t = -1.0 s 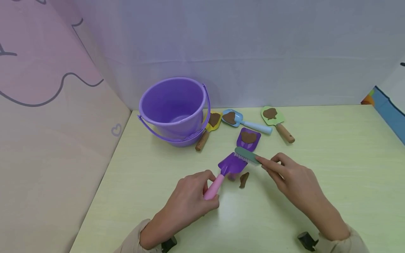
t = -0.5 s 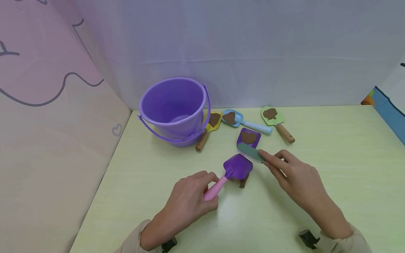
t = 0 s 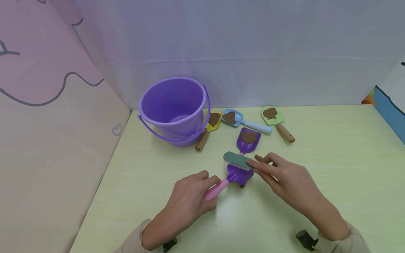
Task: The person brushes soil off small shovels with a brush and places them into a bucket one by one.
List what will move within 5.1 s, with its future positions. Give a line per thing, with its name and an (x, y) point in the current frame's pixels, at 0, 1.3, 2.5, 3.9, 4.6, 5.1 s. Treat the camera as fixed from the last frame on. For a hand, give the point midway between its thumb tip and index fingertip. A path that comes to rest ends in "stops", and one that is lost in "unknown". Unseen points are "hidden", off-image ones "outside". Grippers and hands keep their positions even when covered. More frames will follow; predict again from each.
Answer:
green cleaning brush: (244, 163) (256, 161) (256, 159) (271, 165) (272, 168) (271, 170)
purple shovel with pink handle: (228, 181) (224, 176) (222, 173) (179, 131) (162, 101) (171, 104)
left hand: (214, 193) (213, 192) (216, 189) (172, 148) (158, 111) (166, 108)
right hand: (252, 169) (263, 168) (262, 167) (279, 175) (280, 178) (279, 180)

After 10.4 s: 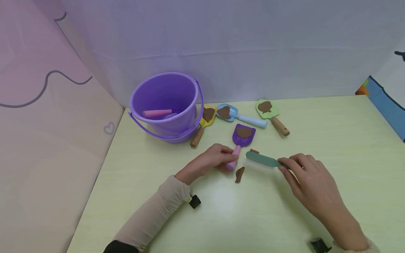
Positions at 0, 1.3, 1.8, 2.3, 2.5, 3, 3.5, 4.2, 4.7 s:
green cleaning brush: (269, 161) (256, 155) (254, 155) (252, 154) (253, 152) (254, 150) (256, 147) (258, 144) (253, 157)
purple square shovel with pink handle: (239, 146) (239, 163) (238, 165) (235, 167) stops
left hand: (237, 157) (236, 177) (236, 181) (233, 182) stops
right hand: (279, 167) (264, 160) (262, 157) (260, 157) (261, 156) (262, 153) (262, 150) (267, 150) (262, 161)

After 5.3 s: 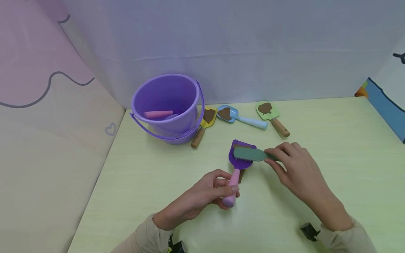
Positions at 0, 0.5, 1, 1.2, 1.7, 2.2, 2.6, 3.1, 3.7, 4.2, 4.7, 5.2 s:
green cleaning brush: (257, 155) (259, 150) (260, 149) (260, 148) (255, 153) (254, 157) (259, 151) (261, 146) (257, 151) (255, 156) (260, 149) (258, 151)
right hand: (265, 159) (267, 155) (269, 153) (269, 152) (265, 157) (262, 160) (267, 154) (270, 151) (265, 154) (263, 159) (267, 153) (268, 156)

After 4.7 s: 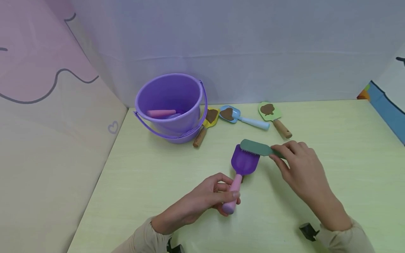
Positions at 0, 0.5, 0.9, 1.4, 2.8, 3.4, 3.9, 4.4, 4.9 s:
green cleaning brush: (263, 150) (261, 152) (264, 149) (270, 146) (268, 149) (253, 158) (251, 160) (257, 155) (250, 162)
purple square shovel with pink handle: (239, 175) (236, 170) (236, 170) (234, 168) (230, 165) stops
left hand: (235, 189) (233, 186) (233, 188) (230, 186) (210, 170) (214, 167) stops
right hand: (269, 154) (270, 157) (273, 155) (278, 152) (277, 156) (261, 164) (258, 164) (264, 161) (259, 167)

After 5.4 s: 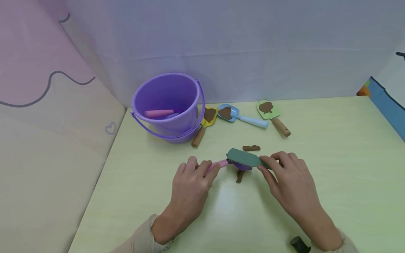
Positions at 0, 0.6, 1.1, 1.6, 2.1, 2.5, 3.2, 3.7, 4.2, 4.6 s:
green cleaning brush: (250, 160) (253, 158) (248, 162) (253, 158) (251, 159) (251, 160) (255, 155) (249, 159) (257, 156) (256, 155)

